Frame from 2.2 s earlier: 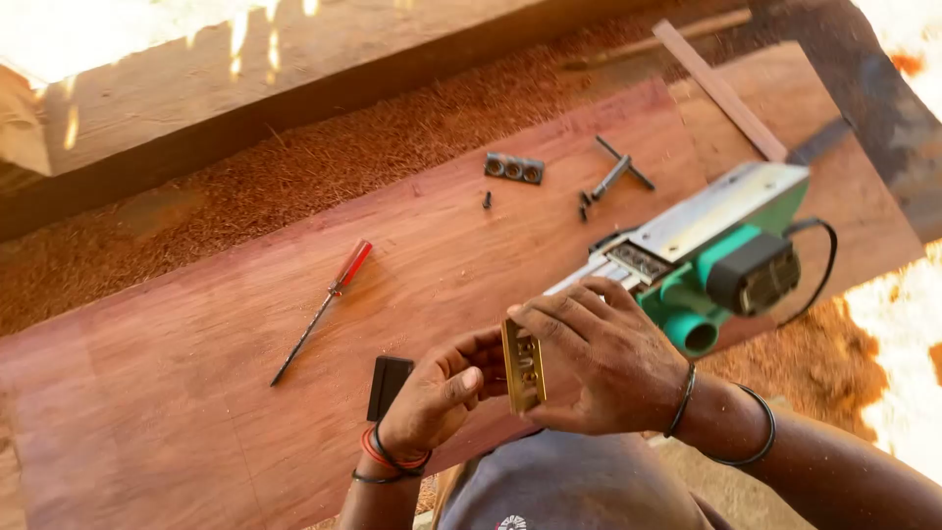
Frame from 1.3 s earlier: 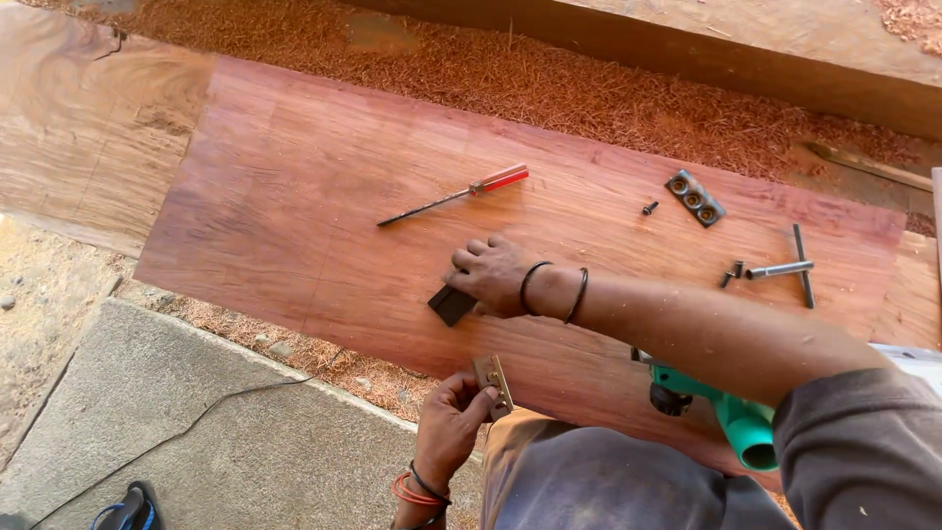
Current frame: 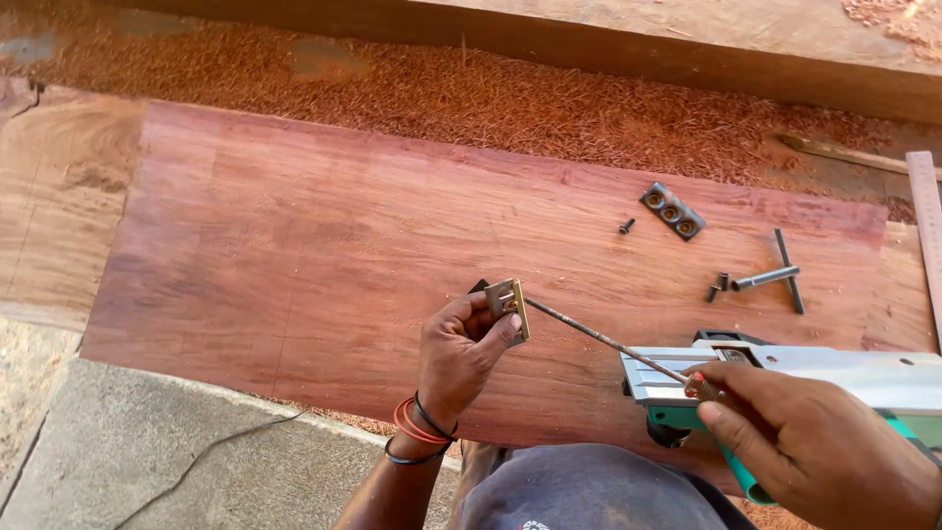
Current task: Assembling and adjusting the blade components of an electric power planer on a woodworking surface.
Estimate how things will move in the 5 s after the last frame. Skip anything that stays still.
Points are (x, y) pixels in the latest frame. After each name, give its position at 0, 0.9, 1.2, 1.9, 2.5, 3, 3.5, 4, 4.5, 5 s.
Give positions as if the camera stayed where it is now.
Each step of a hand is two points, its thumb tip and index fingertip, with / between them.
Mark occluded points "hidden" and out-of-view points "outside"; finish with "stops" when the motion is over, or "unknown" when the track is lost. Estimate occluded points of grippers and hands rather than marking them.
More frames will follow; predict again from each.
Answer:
red-handled screwdriver: (651, 364) (647, 386) (638, 397) (638, 396) (674, 370) (671, 331) (717, 332) (709, 345) (583, 352) (504, 352)
slotted steel planer blade: (505, 309) (501, 307) (505, 313) (503, 318) (540, 328) (553, 328) (533, 336) (538, 350) (534, 346) (539, 342)
brass blade adjusting plate: (520, 309) (512, 297) (515, 304) (513, 310) (551, 323) (567, 327) (542, 335) (551, 349) (546, 344) (551, 340)
left hand: (514, 318)/(511, 293) (509, 313)/(503, 306) (512, 321)/(509, 305) (508, 323)/(506, 312) (552, 345)/(550, 336) (561, 354)/(561, 330) (550, 370)/(493, 311) (532, 394)/(478, 325) (542, 389)/(523, 313) (545, 375)/(531, 311)
right hand: (711, 410)/(699, 376) (684, 446)/(676, 409) (696, 449)/(689, 448) (681, 459)/(670, 427) (710, 404)/(708, 416) (699, 349)/(729, 357) (743, 349)/(760, 363) (734, 365)/(728, 356) (662, 371)/(697, 367) (639, 360)/(686, 363)

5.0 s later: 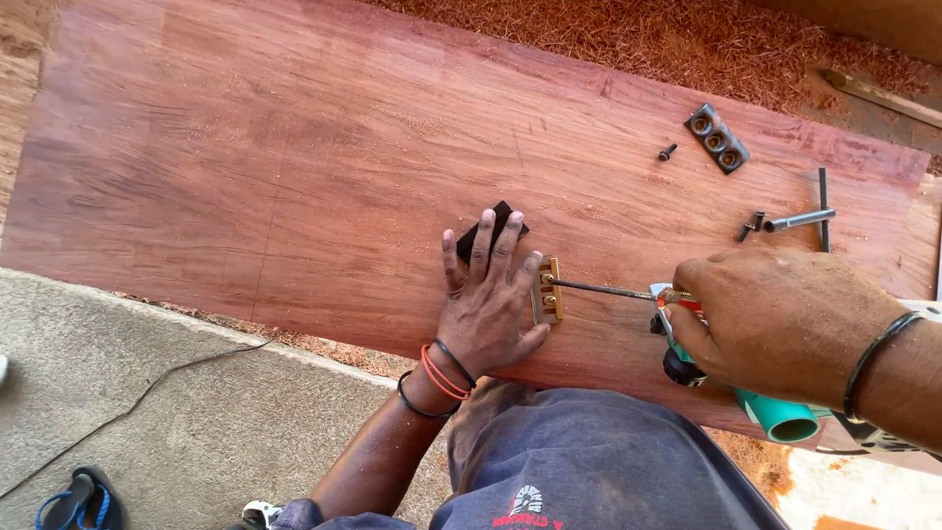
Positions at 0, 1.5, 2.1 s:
red-handled screwdriver: (642, 294) (600, 286) (566, 278)
right hand: (672, 314)/(720, 319) (683, 303)/(700, 287) (621, 310)/(634, 281)

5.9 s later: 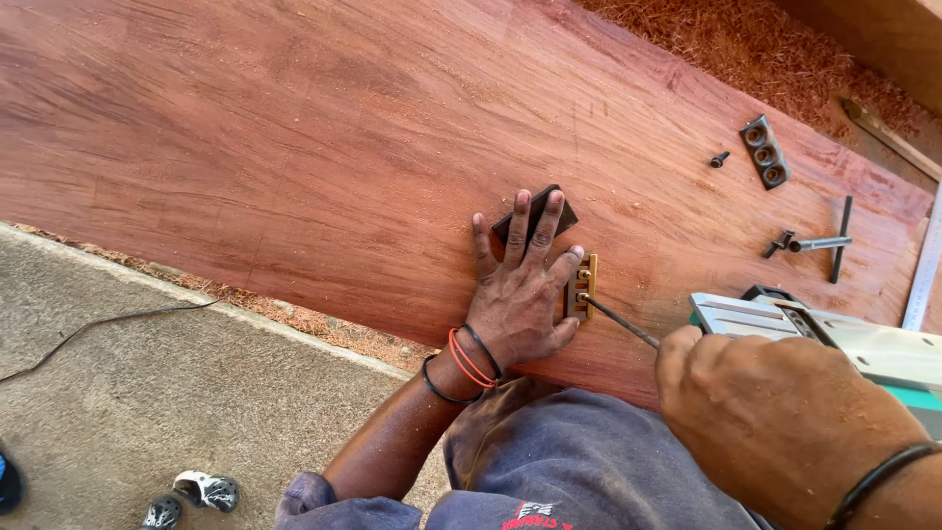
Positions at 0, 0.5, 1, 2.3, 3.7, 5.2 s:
red-handled screwdriver: hidden hidden (694, 323) (640, 186) (640, 186) (628, 196)
slotted steel planer blade: (575, 289) (577, 288) (575, 288) (568, 290) (571, 284) (500, 277)
brass blade adjusting plate: (590, 286) (590, 287) (589, 286) (580, 288) (583, 279) (516, 269)
small brass screw: (583, 274) (583, 274) (583, 274) (583, 274) hidden (501, 265)
left hand: (572, 323)/(580, 252) (575, 323)/(578, 252) (575, 321)/(578, 251) (573, 321)/(556, 245) (572, 320)/(568, 246) (508, 283)/(494, 252)

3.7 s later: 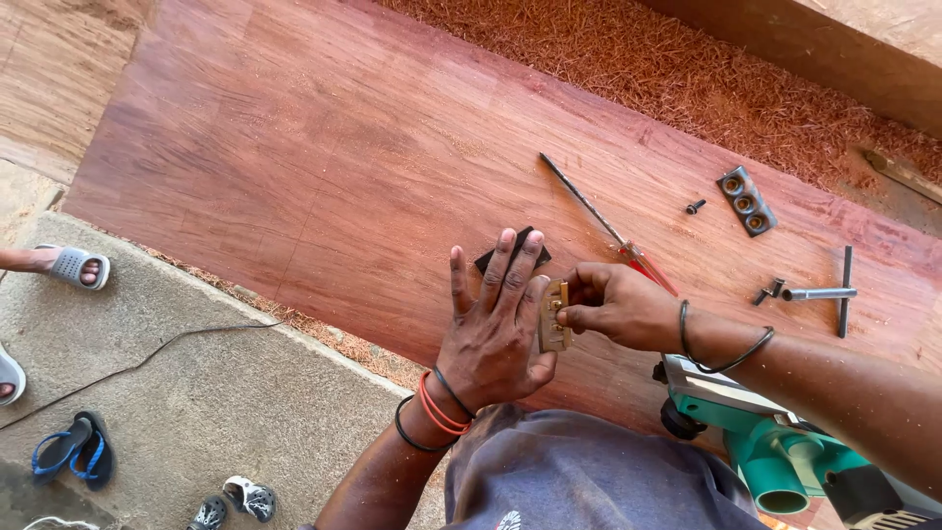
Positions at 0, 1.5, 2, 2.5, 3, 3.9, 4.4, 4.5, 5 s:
red-handled screwdriver: (611, 230) (614, 236) (635, 347) (626, 348) (636, 347) (644, 346) (648, 347) (652, 343) (651, 377)
slotted steel planer blade: (552, 317) (482, 306) (489, 296) (496, 288) (503, 291) (513, 290) stops
brass blade adjusting plate: (564, 312) (497, 300) (504, 292) (511, 287) (516, 290) (527, 291) (530, 291) stops
small brass screw: hidden (483, 295) (490, 284) (503, 286) (511, 293) (524, 291) stops
left hand: (544, 348)/(536, 279) (488, 312)/(479, 284) (497, 302)/(499, 291) (507, 304)/(506, 294) (512, 307)/(507, 297) (523, 308)/(517, 296) (524, 308)/(519, 293) (524, 308)/(519, 297) (525, 301)/(520, 287)
right hand: (562, 318)/(562, 310) (638, 280)/(656, 264) (682, 396)/(681, 357) (673, 401)/(672, 362) (682, 402)/(683, 344) (680, 395)/(695, 369) (683, 402)/(704, 356) (695, 405)/(711, 362) (691, 433)/(700, 405)

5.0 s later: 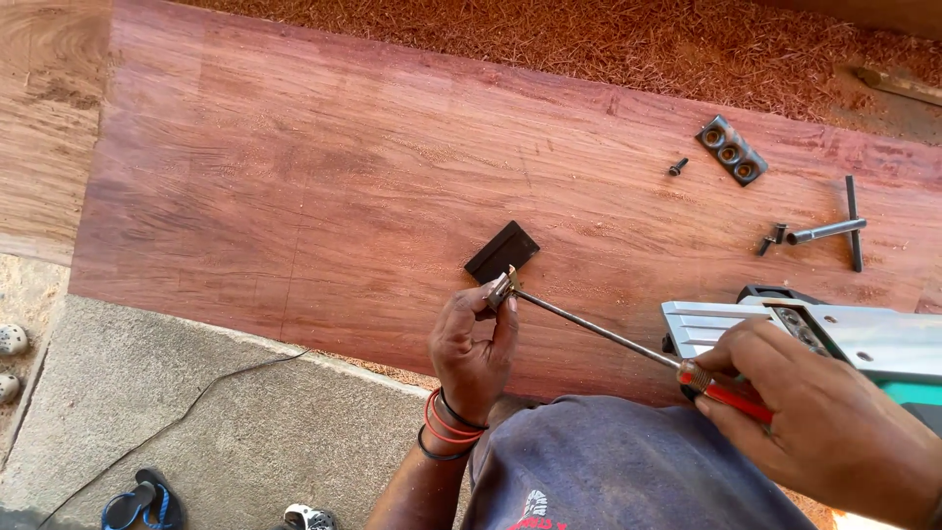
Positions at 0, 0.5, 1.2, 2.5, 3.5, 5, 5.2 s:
red-handled screwdriver: (648, 353) (655, 337) (680, 332) (699, 322) (680, 347) (665, 329) (670, 319)
slotted steel planer blade: (499, 291) (514, 286) (533, 279) (531, 278) (523, 272) (519, 277) (515, 277)
brass blade adjusting plate: (512, 281) (529, 277) (549, 273) (546, 269) (540, 267) (534, 270) (531, 269)
small brass screw: (512, 289) (530, 284) (540, 272) hidden hidden (547, 265) (547, 265)
left hand: (508, 299)/(501, 286) (529, 298)/(522, 288) (546, 291)/(540, 276) (541, 286)/(535, 275) (538, 288)/(531, 286) (533, 294)/(526, 283) (529, 291)/(522, 280)
right hand: (698, 402)/(705, 372) (699, 392)/(723, 357) (732, 383)/(742, 352) (740, 358)/(748, 333) (716, 387)/(701, 361) (716, 358)/(745, 342) (723, 373)/(743, 326)

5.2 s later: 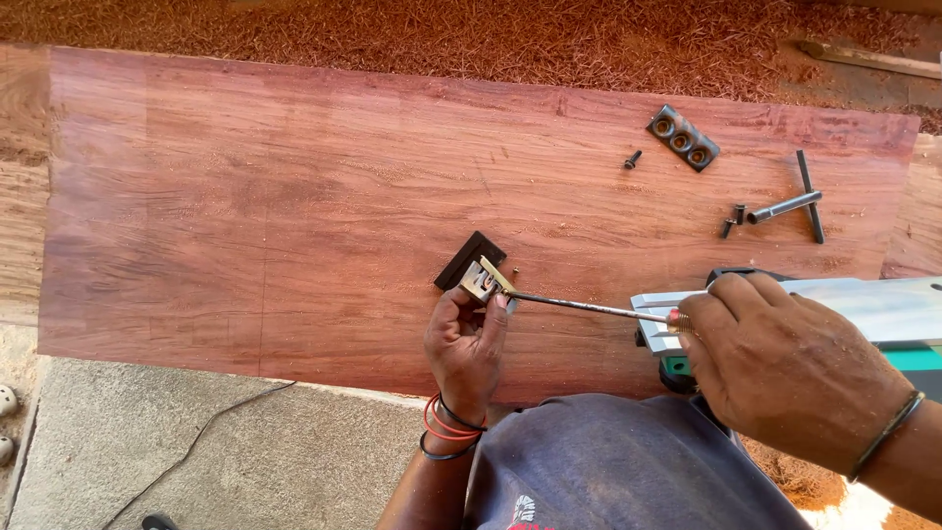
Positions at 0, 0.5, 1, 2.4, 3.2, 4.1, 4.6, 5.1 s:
red-handled screwdriver: (633, 314) (649, 310) (502, 315) (499, 229) (524, 191) stops
slotted steel planer blade: (483, 284) (481, 287) (515, 299) (470, 327) (503, 309) (527, 337) (624, 283) outside
brass blade adjusting plate: (497, 275) (496, 276) (530, 288) (485, 314) (521, 299) (520, 282) stops
small brass screw: (503, 293) (506, 300) hidden (506, 263) (506, 263) (506, 263) hidden hidden
left hand: (498, 297)/(490, 286) (494, 297)/(485, 288) (528, 311)/(525, 294) (477, 329)/(474, 315) (511, 319)/(506, 299) (533, 346)/(532, 327) (540, 317)/(541, 288) (561, 317)/(555, 287)
right hand: (690, 362)/(706, 313) (695, 335)/(728, 310) (560, 325)/(555, 305) (535, 243)/(538, 231) (516, 304)/(520, 294) (551, 298)/(542, 280) (646, 274)/(639, 263) outside

